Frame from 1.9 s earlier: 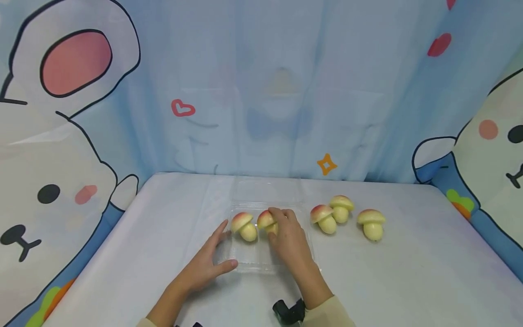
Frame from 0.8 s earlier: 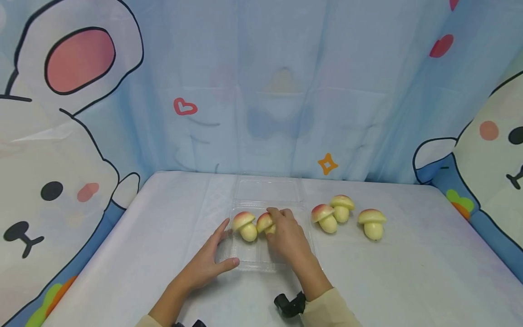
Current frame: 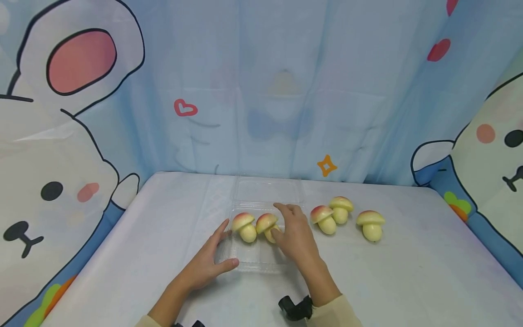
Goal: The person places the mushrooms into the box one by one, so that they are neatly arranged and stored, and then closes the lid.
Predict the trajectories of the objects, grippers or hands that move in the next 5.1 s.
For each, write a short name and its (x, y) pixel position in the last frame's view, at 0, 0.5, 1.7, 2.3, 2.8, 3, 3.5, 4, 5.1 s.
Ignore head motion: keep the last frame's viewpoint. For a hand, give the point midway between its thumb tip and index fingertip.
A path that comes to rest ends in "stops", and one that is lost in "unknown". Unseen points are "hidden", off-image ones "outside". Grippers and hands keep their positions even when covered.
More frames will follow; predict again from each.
right hand: (289, 215) (295, 212) (326, 202) (333, 202) (339, 205) (340, 209) (340, 214) stops

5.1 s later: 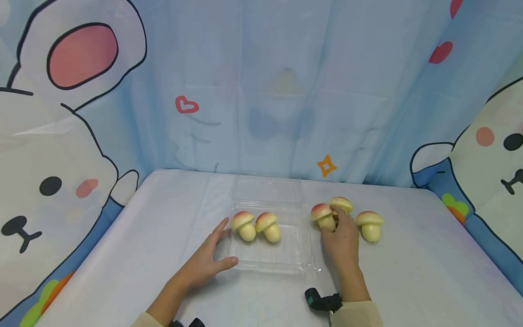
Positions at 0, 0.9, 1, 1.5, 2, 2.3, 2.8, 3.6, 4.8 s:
yellow toy mushroom with red-tinted cap: (324, 217) (330, 206) (330, 205) (328, 201) (321, 200) (316, 201) (311, 202) (299, 209) (298, 215)
right hand: (342, 216) (348, 205) (348, 204) (345, 200) (338, 200) (334, 200) (328, 202) (317, 208) (316, 212)

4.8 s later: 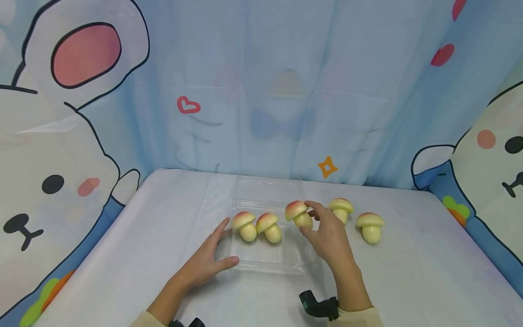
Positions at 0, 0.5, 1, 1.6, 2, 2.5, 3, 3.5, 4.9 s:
yellow toy mushroom with red-tinted cap: (299, 215) (297, 217) (295, 219) (293, 224) (292, 224) stops
right hand: (317, 213) (315, 214) (312, 216) (310, 221) (310, 223) (310, 223) (310, 226) (310, 226) (318, 214)

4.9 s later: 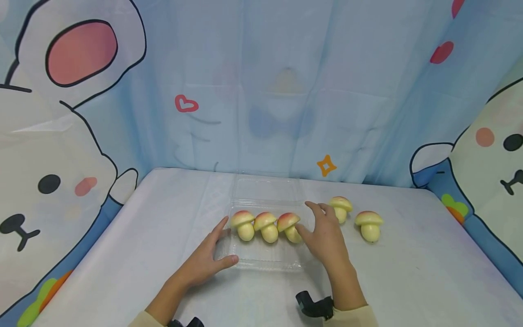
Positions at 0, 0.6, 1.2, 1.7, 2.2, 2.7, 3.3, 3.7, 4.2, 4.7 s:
right hand: (317, 212) (330, 207) (348, 203) (359, 205) (366, 206) (365, 210) (372, 216) (376, 220) (383, 223) (388, 223)

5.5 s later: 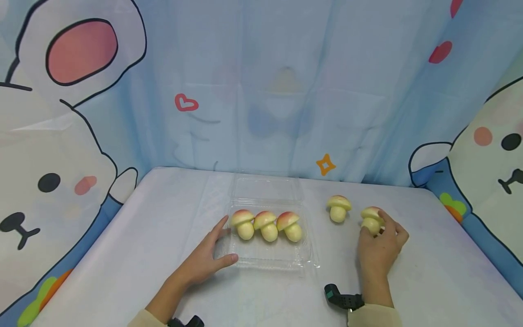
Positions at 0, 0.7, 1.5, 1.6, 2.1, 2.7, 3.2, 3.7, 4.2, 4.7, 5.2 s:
yellow toy mushroom with red-tinted cap: (373, 221) (369, 214) (355, 204) (353, 204) (343, 205) (340, 207) (333, 209) (326, 213) (321, 214) (314, 215) (300, 218)
right hand: (387, 218) (383, 212) (369, 202) (368, 203) (359, 204) (356, 206) (348, 209) (340, 212) (335, 215) (328, 216) (315, 219)

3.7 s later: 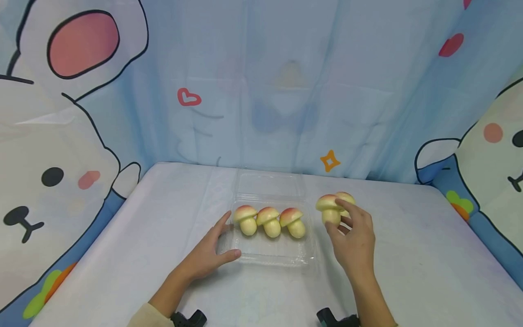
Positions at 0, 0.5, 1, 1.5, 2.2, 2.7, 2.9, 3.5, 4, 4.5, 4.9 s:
yellow toy mushroom with red-tinted cap: (330, 210) (325, 211) (317, 212) (304, 215) (288, 220) (275, 225) (272, 226) (262, 231) (260, 237) stops
right hand: (344, 210) (339, 212) (332, 213) (319, 216) (302, 221) (290, 226) (286, 228) (276, 232) (274, 235) stops

